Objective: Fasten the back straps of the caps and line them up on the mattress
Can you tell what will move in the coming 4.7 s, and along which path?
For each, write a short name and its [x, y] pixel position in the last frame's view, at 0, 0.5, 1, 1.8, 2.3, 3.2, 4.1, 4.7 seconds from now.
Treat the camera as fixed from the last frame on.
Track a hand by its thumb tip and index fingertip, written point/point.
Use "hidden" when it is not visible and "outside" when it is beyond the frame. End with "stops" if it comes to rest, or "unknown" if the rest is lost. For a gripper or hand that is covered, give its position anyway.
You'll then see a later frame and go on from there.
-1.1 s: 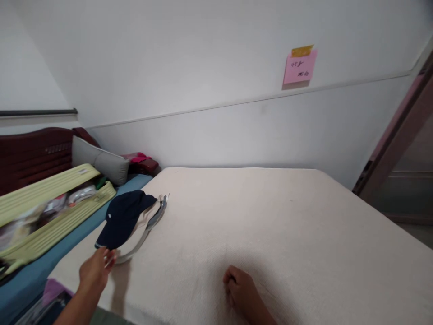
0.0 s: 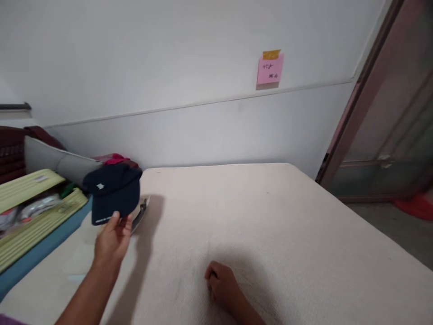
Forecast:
navy blue baseball cap: [113, 190] [218, 222] [242, 240] [234, 286] [248, 303] outside outside outside
left hand: [122, 215]/[119, 216] [219, 250]/[216, 244] [241, 274]/[245, 268] [208, 269]/[208, 259] [207, 255]/[219, 260] [226, 306]/[229, 290] [233, 275]/[239, 273] [233, 276]/[237, 279]
right hand: [212, 280]/[207, 280] [249, 233]/[235, 236] [260, 243]/[248, 231] [276, 310]/[246, 280] [273, 273]/[261, 257] [269, 283]/[261, 275] [244, 281]/[243, 285] [244, 281]/[245, 284]

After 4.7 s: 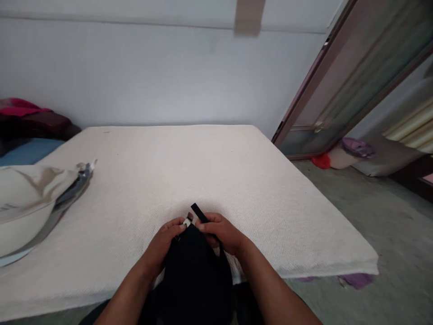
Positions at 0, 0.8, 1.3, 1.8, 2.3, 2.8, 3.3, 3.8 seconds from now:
navy blue baseball cap: [196, 280] [194, 285] [193, 285] [192, 281] [192, 280] [186, 283] [189, 275] [195, 270]
left hand: [189, 225]/[192, 227] [194, 230]/[197, 231] [178, 234]/[181, 241] [171, 229]/[175, 235] [177, 226]/[182, 233] [156, 233]/[161, 239] [163, 226]/[166, 231] [167, 220]/[175, 224]
right hand: [199, 227]/[200, 229] [199, 224]/[199, 231] [210, 208]/[203, 220] [211, 205]/[202, 210] [211, 204]/[205, 212] [209, 207]/[198, 215] [205, 212]/[201, 219] [215, 190]/[209, 195]

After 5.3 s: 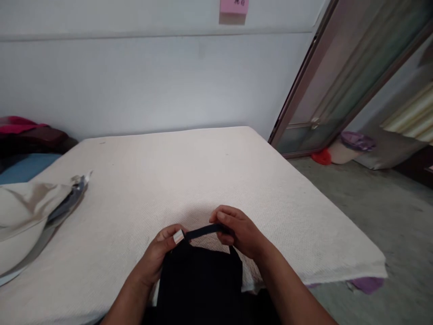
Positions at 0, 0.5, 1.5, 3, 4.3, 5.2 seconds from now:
navy blue baseball cap: [200, 286] [200, 292] [201, 295] stops
left hand: [182, 236]/[186, 235] [182, 242]/[186, 239] [183, 244]/[185, 240] [182, 239]/[186, 236] [186, 243]/[189, 240] [185, 246]/[188, 238]
right hand: [217, 215]/[214, 222] [203, 248]/[196, 246] [196, 244]/[194, 241] [201, 237]/[205, 239] [202, 239]/[202, 241] [198, 239]/[200, 245]

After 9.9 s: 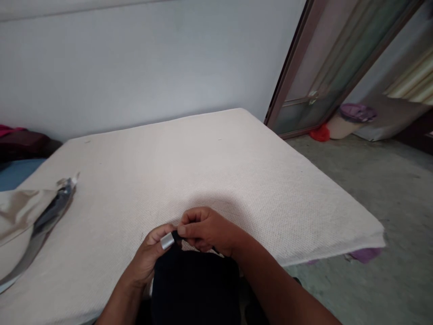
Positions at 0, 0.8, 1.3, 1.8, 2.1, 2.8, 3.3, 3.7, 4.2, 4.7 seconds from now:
left hand: [172, 239]/[175, 235] [178, 239]/[184, 234] [177, 236]/[183, 234] [178, 235]/[183, 232] [179, 233]/[184, 235] [180, 242]/[183, 230] [180, 242]/[185, 230] [179, 238]/[186, 236] [178, 238]/[185, 237] [178, 238]/[184, 231]
right hand: [178, 232]/[184, 234] [181, 232]/[186, 236] [181, 234]/[185, 236] [183, 232]/[186, 229] [185, 233]/[186, 232] [190, 232]/[193, 230] [187, 234]/[191, 232] [189, 228]/[193, 228] [189, 228]/[194, 227] [186, 233]/[191, 233]

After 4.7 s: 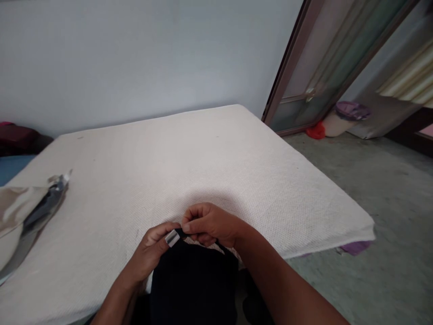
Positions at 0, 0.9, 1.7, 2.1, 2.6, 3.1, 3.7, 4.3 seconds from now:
left hand: [174, 234]/[181, 228] [178, 234]/[183, 239] [179, 233]/[183, 231] [183, 231]/[179, 230] [177, 228]/[177, 230] [177, 224]/[180, 226] [175, 229]/[174, 234] [178, 225]/[175, 233]

